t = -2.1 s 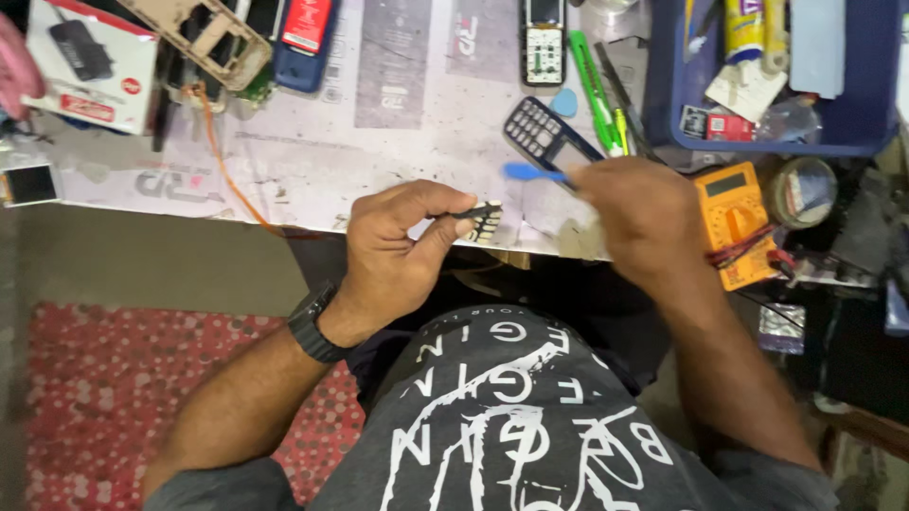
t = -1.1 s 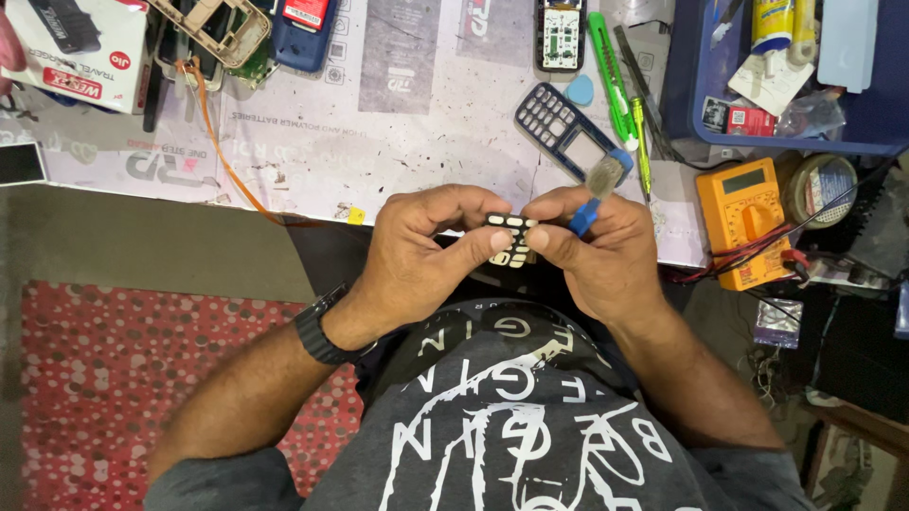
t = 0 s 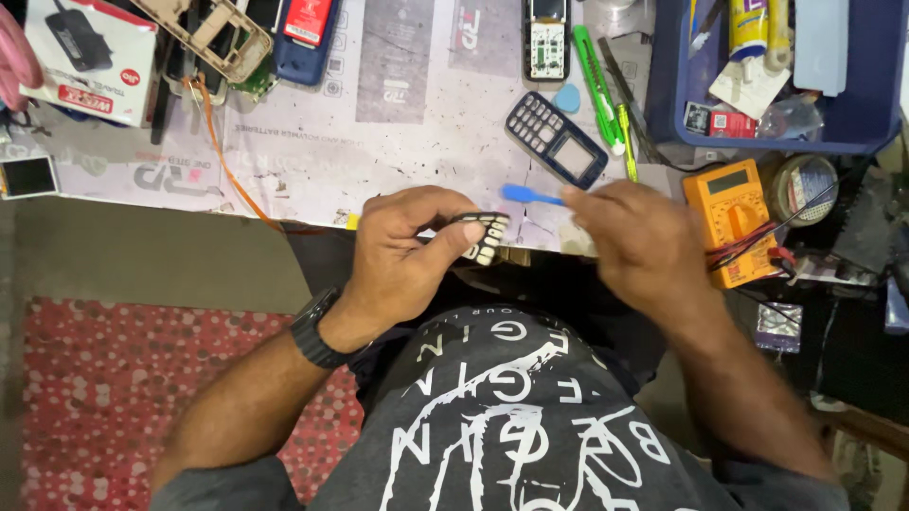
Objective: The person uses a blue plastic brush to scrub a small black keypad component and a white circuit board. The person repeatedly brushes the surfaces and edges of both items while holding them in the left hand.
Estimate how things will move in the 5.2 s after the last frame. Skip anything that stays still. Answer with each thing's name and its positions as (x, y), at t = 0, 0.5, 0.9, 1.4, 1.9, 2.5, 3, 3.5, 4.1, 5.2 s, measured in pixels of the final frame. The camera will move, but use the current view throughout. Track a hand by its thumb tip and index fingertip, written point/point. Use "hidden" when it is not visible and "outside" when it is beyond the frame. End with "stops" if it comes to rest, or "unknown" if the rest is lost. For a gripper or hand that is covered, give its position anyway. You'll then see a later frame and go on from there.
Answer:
black phone keypad with white keys: (484, 234) (489, 244) (484, 240) (469, 231) (473, 220) (477, 219) (461, 230) (455, 224) (463, 224) (500, 226)
blue plastic brush: (565, 203) (570, 221) (550, 221) (525, 214) (525, 217) (554, 209) (532, 231) (539, 224) (567, 185) (584, 206)
left hand: (479, 224)/(477, 218) (489, 233)/(487, 224) (486, 225)/(481, 220) (464, 218)/(461, 211) (466, 210)/(460, 200) (477, 228)/(478, 210) (476, 229)/(479, 222) (466, 225)/(470, 217) (471, 219)/(472, 211) (495, 248)/(481, 180)
right hand: (582, 220)/(565, 196) (586, 237)/(582, 211) (561, 230)/(544, 206) (552, 227)/(539, 205) (549, 232)/(541, 209) (504, 236)/(521, 195) (568, 236)/(549, 222) (571, 225)/(559, 221) (585, 197)/(569, 186) (531, 238)/(545, 208)

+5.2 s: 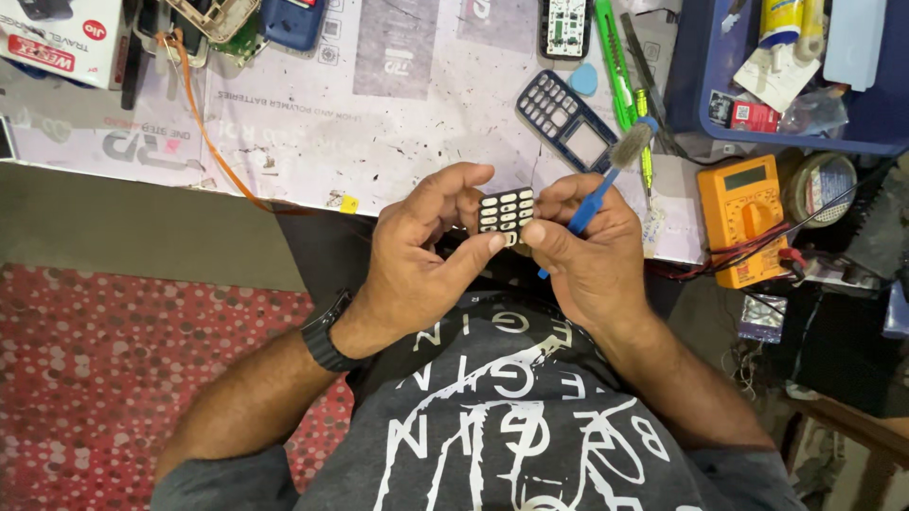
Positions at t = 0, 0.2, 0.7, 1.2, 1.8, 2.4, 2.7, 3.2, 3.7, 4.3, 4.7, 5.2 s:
black phone keypad with white keys: (506, 216) (509, 219) (512, 212) (518, 218) (491, 219) (501, 229) (508, 228) (502, 210) (504, 216) (471, 214) (467, 215) (489, 209)
blue plastic brush: (595, 199) (594, 200) (601, 205) (583, 218) (584, 232) (557, 212) (542, 222) (542, 209) (535, 205) (588, 194) (543, 195) (560, 189)
left hand: (500, 240)/(489, 166) (500, 240)/(488, 169) (502, 246)/(495, 175) (502, 240)/(500, 209) (493, 225)/(489, 214) (488, 227)/(493, 217) (492, 229)/(498, 216) (497, 212)/(495, 206) (483, 218)/(491, 206) (466, 211)/(469, 209) (469, 216)/(469, 208) (489, 206)/(496, 189)
right hand: (537, 230)/(553, 198) (535, 230)/(551, 200) (536, 221)/(550, 198) (520, 239)/(533, 224) (589, 246)/(591, 215) (586, 215)/(578, 208) (579, 224)/(567, 214) (579, 208)/(570, 199) (570, 199)/(562, 195) (591, 188)/(576, 176) (567, 211)/(568, 197) (586, 201)/(583, 187)

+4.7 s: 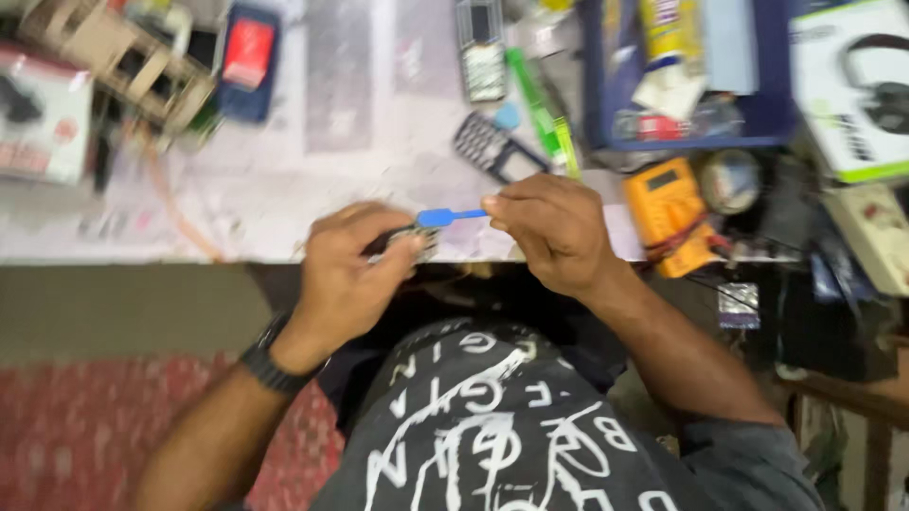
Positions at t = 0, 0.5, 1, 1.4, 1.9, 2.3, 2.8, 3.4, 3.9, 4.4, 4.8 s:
black phone keypad with white keys: (413, 238) (436, 232) (425, 227) (423, 227) (427, 228) (428, 227) (448, 220) (437, 223) (450, 242) (448, 244) (460, 216)
blue plastic brush: (480, 213) (493, 205) (512, 210) (497, 202) (463, 218) (517, 202) (520, 214) (527, 220) (478, 224) (517, 214) (528, 205)
left hand: (416, 240)/(415, 232) (436, 230)/(440, 214) (433, 226)/(435, 218) (430, 226)/(433, 216) (437, 232)/(438, 225) (434, 228)/(435, 217) (463, 234)/(457, 199) (442, 226)/(438, 217) (448, 239)/(447, 232) (457, 244)/(456, 239) (469, 238)/(472, 207)
right hand: (504, 225)/(501, 211) (519, 213)/(511, 200) (525, 214)/(513, 203) (520, 208)/(513, 199) (495, 216)/(480, 209) (516, 205)/(512, 187) (473, 235)/(491, 223) (532, 228)/(531, 202) (512, 215)/(492, 206) (514, 231)/(512, 202) (489, 222)/(492, 214)

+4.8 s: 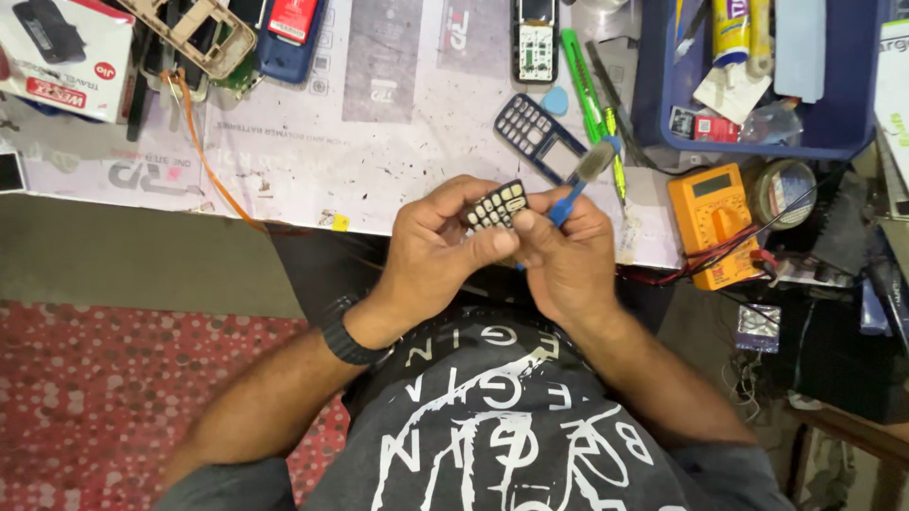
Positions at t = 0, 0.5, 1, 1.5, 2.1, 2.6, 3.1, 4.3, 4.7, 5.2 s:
black phone keypad with white keys: (497, 207) (485, 214) (481, 222) (467, 220) (485, 219) (503, 239) (501, 234) (481, 235) (482, 233) (478, 224)
blue plastic brush: (568, 202) (515, 216) (566, 188) (546, 204) (557, 195) (562, 194) (558, 201) (533, 220) (542, 216) (545, 209)
left hand: (508, 232)/(512, 200) (488, 223)/(492, 219) (493, 236)/(494, 231) (483, 227)/(482, 217) (488, 226)/(491, 206) (493, 250)/(500, 214) (494, 244)/(496, 225) (467, 229)/(474, 206) (467, 221)/(470, 199) (466, 220)/(466, 198)
right hand: (526, 216)/(529, 208) (542, 213)/(531, 196) (559, 204)/(558, 175) (544, 227)/(539, 200) (511, 232)/(519, 198) (523, 235)/(529, 206) (524, 230)/(534, 192) (563, 223)/(537, 205) stops

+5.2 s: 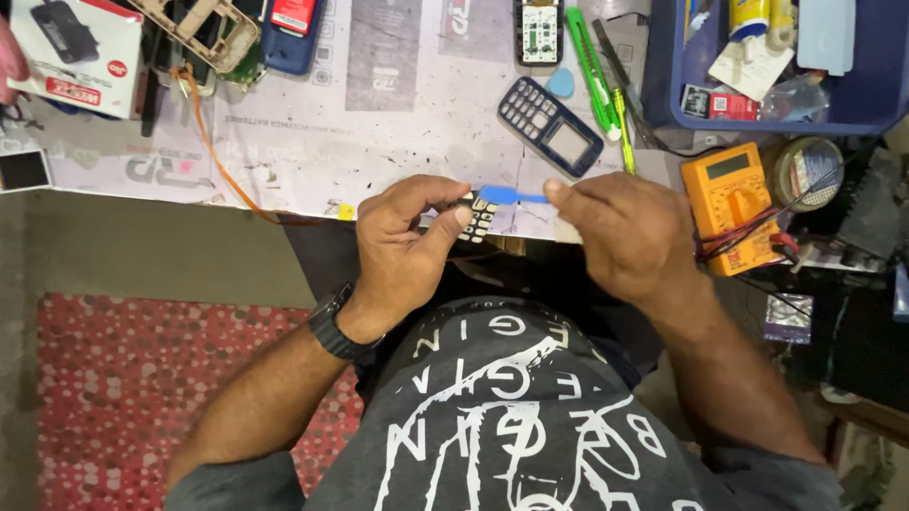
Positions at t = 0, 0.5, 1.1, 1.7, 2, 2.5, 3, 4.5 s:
black phone keypad with white keys: (477, 216) (499, 230) (500, 231) (486, 228) (485, 229) (490, 221) (482, 229) (472, 237)
blue plastic brush: (545, 199) (570, 202) (564, 195) (553, 213) (550, 210) (587, 185) (567, 215) (556, 218)
left hand: (466, 211)/(464, 189) (492, 230)/(491, 187) (490, 239)/(488, 205) (475, 224)/(475, 198) (475, 225)/(478, 199) (477, 224)/(475, 191) (494, 242)/(497, 205) (481, 243)/(486, 208)
right hand: (562, 207)/(538, 197) (530, 227)/(533, 185) (544, 220)/(550, 178) (575, 225)/(552, 210) (581, 216)/(563, 200) (584, 205)/(585, 181) (514, 240)/(533, 198) (583, 227)/(562, 216)

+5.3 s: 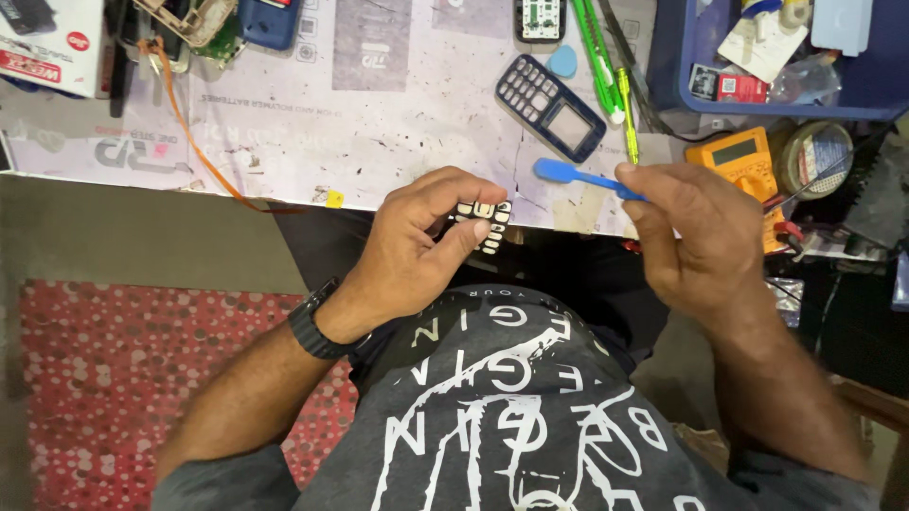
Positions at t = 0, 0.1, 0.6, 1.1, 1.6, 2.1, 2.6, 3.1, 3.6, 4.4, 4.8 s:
black phone keypad with white keys: (486, 223) (488, 223) (486, 227) (503, 233) (491, 193) (473, 205) (464, 214) (472, 213) (460, 210) (465, 203) (467, 204)
blue plastic brush: (608, 183) (603, 191) (571, 207) (587, 198) (601, 192) (618, 208) (548, 207) (543, 212) (537, 207) (572, 179) (601, 192)
left hand: (484, 228)/(498, 198) (479, 227)/(499, 198) (484, 222)/(498, 198) (497, 224)/(505, 209) (506, 227)/(498, 182) (490, 213)/(492, 185) (493, 215)/(500, 189) (480, 213)/(494, 185) stops
right hand: (634, 200)/(633, 175) (625, 201)/(622, 179) (604, 220)/(577, 211) (548, 227)/(555, 191) (530, 212)/(556, 183) (617, 217)/(628, 192) (585, 200)/(571, 193) (593, 194)/(577, 189) (585, 195)/(572, 189) (578, 194)/(570, 182) (620, 200)/(626, 182)

